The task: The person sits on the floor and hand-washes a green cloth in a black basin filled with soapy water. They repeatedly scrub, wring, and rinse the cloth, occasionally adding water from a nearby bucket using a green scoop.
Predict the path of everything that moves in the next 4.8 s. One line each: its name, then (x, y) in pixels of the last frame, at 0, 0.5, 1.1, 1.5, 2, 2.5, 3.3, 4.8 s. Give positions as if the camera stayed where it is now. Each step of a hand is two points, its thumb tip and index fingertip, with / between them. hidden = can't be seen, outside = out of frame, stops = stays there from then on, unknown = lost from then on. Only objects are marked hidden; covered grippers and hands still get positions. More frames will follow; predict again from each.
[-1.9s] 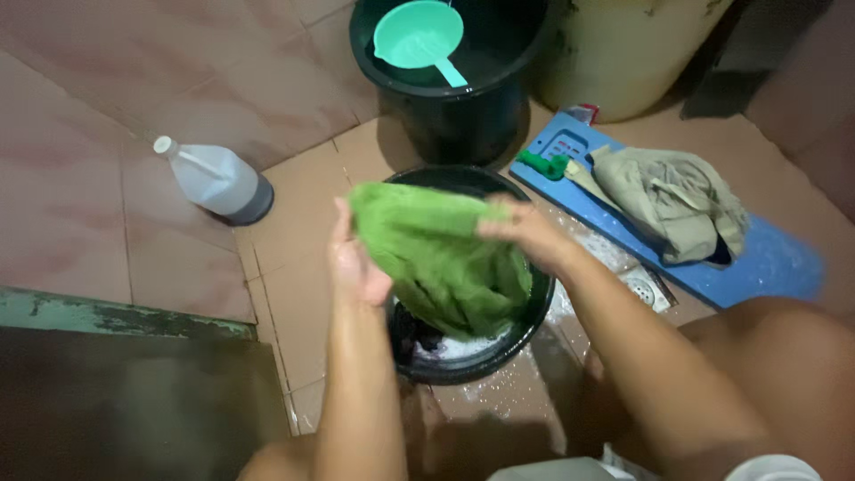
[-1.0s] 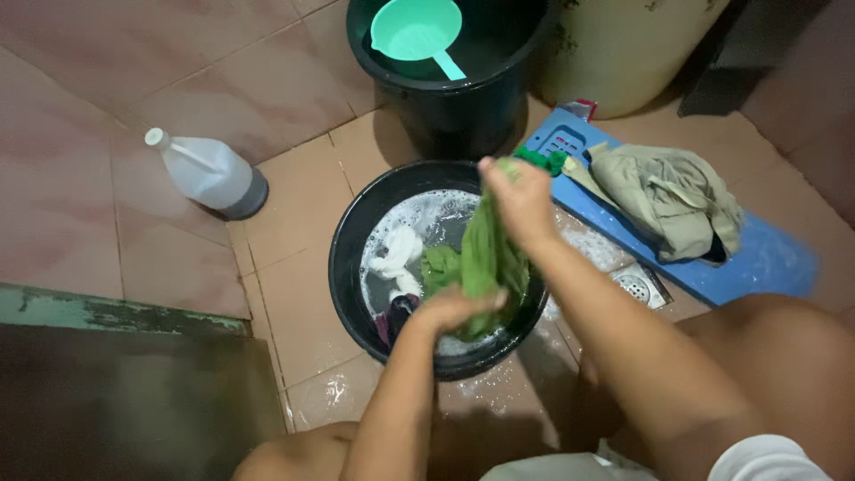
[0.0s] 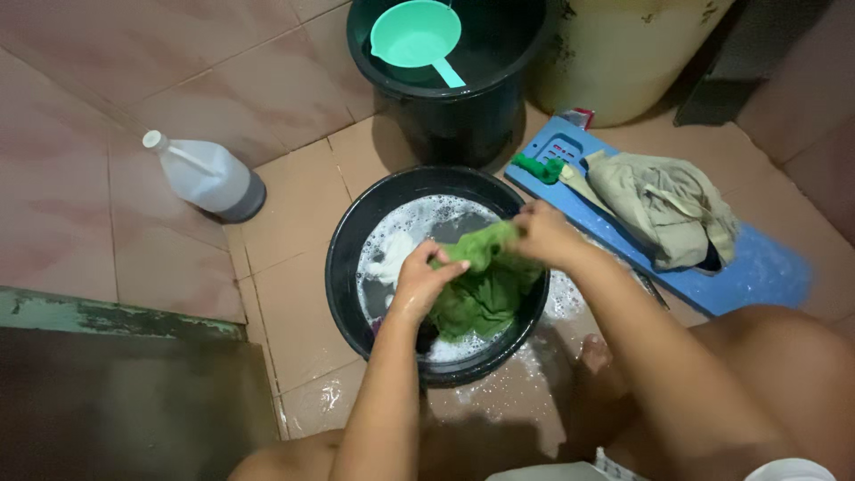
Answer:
green cloth: (481, 281) (487, 278) (445, 227) (504, 257) (492, 273) (479, 264) (498, 265) (489, 264)
left hand: (463, 270)/(445, 264) (480, 300)/(472, 282) (357, 130)/(390, 135) (463, 226)/(475, 229) (467, 217)/(487, 226) (451, 188)/(458, 204) (457, 220)/(479, 223) (456, 229)/(469, 227)
right hand: (499, 250)/(500, 217) (481, 246)/(478, 237) (483, 238)/(469, 207) (458, 220)/(458, 227) (478, 208)/(488, 218) (477, 197)/(464, 187) (459, 210)/(466, 222) (477, 200)/(481, 207)

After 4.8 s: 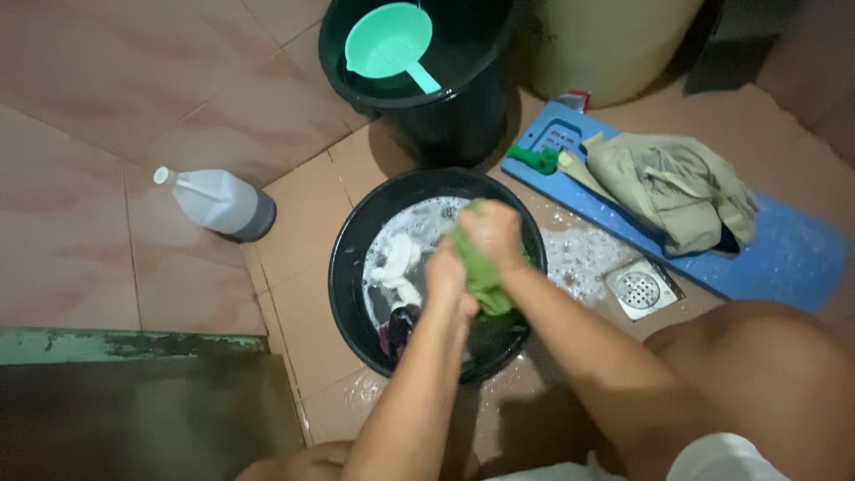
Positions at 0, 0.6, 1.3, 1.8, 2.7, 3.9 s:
green cloth: (481, 271) (462, 265) (486, 270) (462, 280) (492, 274) (447, 276)
left hand: (448, 238)/(461, 234) (427, 200)/(432, 193) (437, 237)/(456, 235) (422, 223)/(438, 234) (449, 233)/(464, 232) (365, 232)/(389, 229)
right hand: (460, 210)/(466, 216) (465, 212)/(453, 197) (424, 244)/(426, 237) (457, 206)/(451, 208) (440, 239)/(444, 238) (446, 251)/(443, 229)

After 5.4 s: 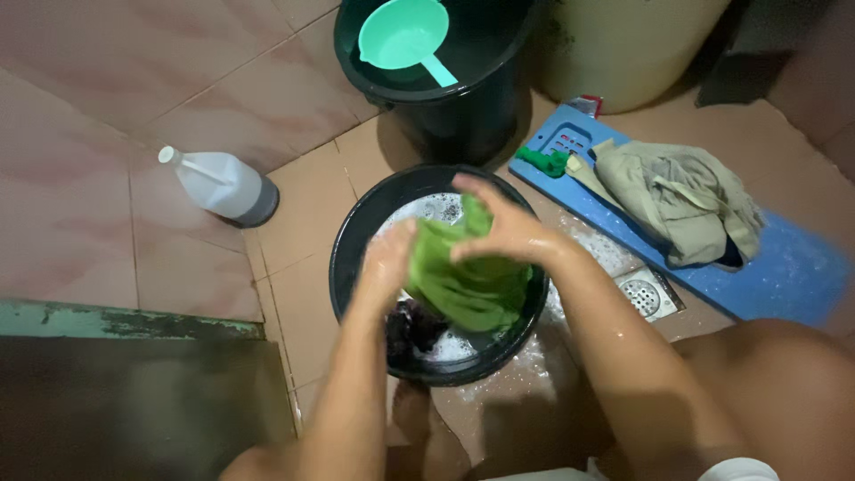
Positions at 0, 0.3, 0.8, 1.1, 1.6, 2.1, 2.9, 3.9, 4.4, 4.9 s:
green cloth: (468, 271) (463, 260) (493, 274) (488, 266) (465, 275) (498, 260) (470, 284) (481, 285) (487, 266) (469, 260)
left hand: (409, 226)/(417, 234) (389, 212)/(422, 215) (436, 225)/(468, 228) (475, 314)/(467, 306) (415, 205)/(407, 197) (440, 232)/(463, 234) (434, 218)/(436, 227) (447, 215)/(464, 230) (465, 297)/(457, 294) (403, 226)/(442, 221)
right hand: (455, 256)/(462, 189) (476, 204)/(453, 190) (436, 235)/(447, 250) (509, 160)/(506, 175) (454, 273)/(452, 253) (436, 224)/(443, 245) (448, 243)/(444, 242) (467, 210)/(484, 212) (479, 182)/(486, 199) (487, 194)/(462, 188)

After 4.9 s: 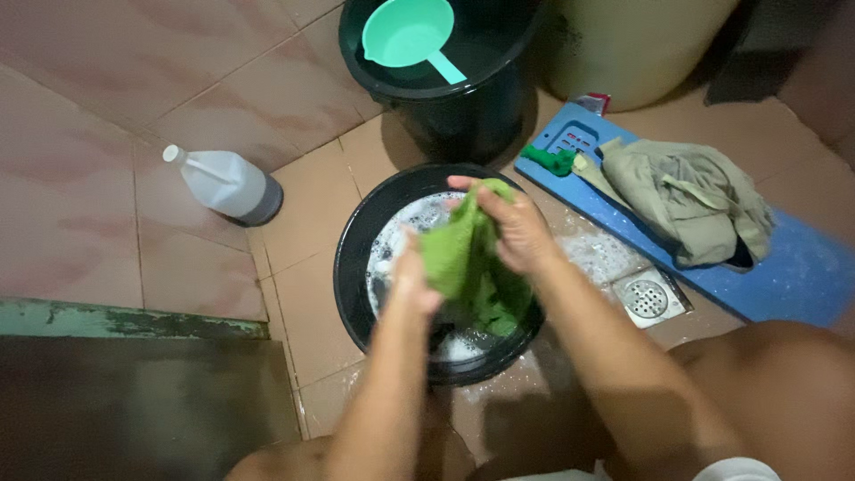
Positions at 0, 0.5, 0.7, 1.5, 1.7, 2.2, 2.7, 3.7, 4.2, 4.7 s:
green cloth: (470, 261) (496, 265) (475, 276) (450, 265) (470, 269) (500, 273) (483, 278) (462, 249) (488, 266) (478, 257)
left hand: (404, 226)/(442, 221) (439, 224)/(464, 228) (444, 215)/(461, 223) (380, 213)/(393, 213) (431, 234)/(456, 232) (445, 229)/(464, 233) (457, 244)/(463, 247) (426, 218)/(444, 220) (444, 225)/(466, 231) (446, 130)/(449, 149)
right hand: (488, 194)/(463, 188) (432, 241)/(440, 254) (471, 222)/(481, 219) (478, 279)/(483, 259) (470, 198)/(451, 207) (445, 228)/(453, 246) (448, 231)/(455, 241) (496, 176)/(463, 180) (437, 234)/(445, 247) (481, 157)/(493, 133)

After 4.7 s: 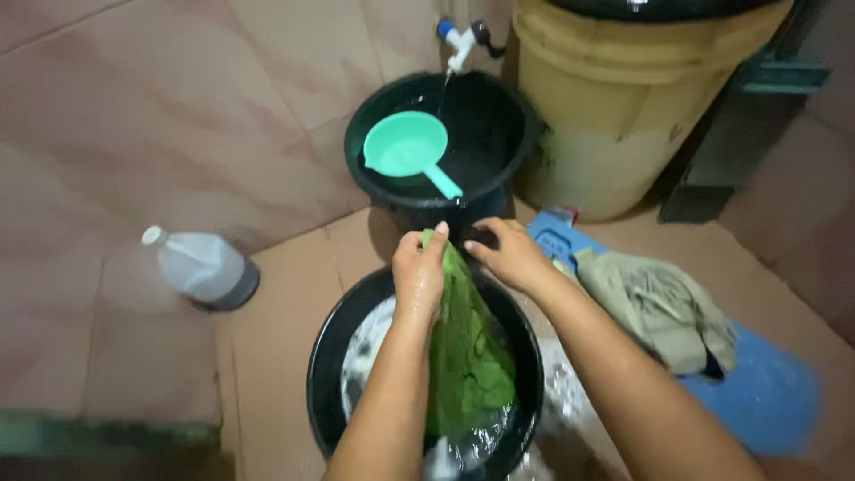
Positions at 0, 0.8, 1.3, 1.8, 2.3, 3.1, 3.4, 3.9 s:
green cloth: (468, 354) (464, 284) (460, 280) (440, 292) (444, 248) (463, 364) (462, 383) (430, 355)
black faucet handle: (488, 40) (485, 46) (478, 49) (457, 38) hidden hidden hidden hidden
left hand: (440, 227)/(442, 243) (454, 186)/(448, 206) (453, 182)/(447, 201) (433, 202)/(437, 202) (424, 240)/(425, 242) (442, 325)/(461, 326) (440, 322)/(457, 326) (373, 280)/(394, 280)
right hand: (470, 249)/(482, 226) (473, 72)/(511, 49) (473, 67)/(494, 62) (423, 214)/(412, 205) (454, 212)/(440, 204) (430, 319)/(434, 320) (437, 329)/(442, 322) (454, 337)/(448, 332)

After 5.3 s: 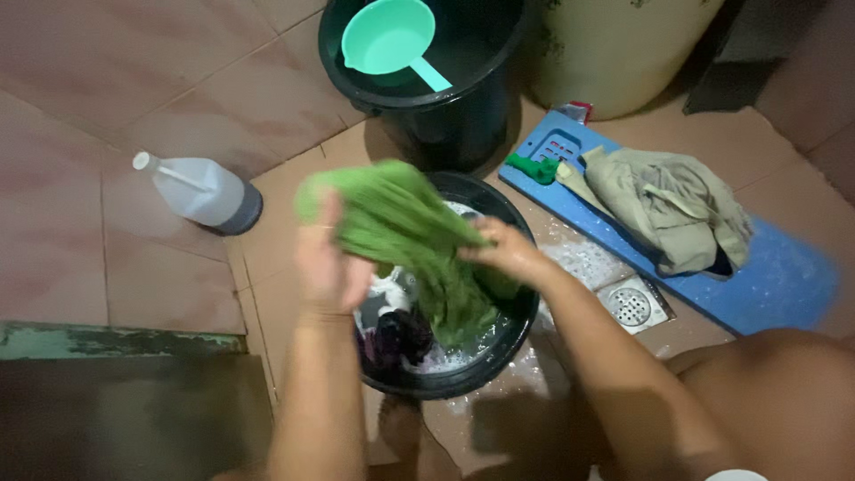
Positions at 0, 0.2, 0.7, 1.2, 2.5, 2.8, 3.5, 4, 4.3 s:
green cloth: (414, 240) (443, 264) (492, 269) (445, 253) (472, 285) (465, 293) (467, 290) (463, 308) (468, 273)
left hand: (325, 192)/(365, 174) (362, 220)/(408, 221) (435, 240)/(447, 239) (379, 203)/(392, 207) (457, 227)/(467, 234) (458, 242)/(458, 261) (435, 240)/(450, 241) (446, 259)/(458, 259) (460, 289)/(454, 270)
right hand: (457, 258)/(454, 235) (464, 205)/(447, 203) (438, 264)/(440, 267) (469, 215)/(495, 215) (473, 231)/(471, 226) (472, 221)/(439, 235) (438, 225)/(438, 230) (456, 233)/(441, 232) (430, 197)/(458, 215)

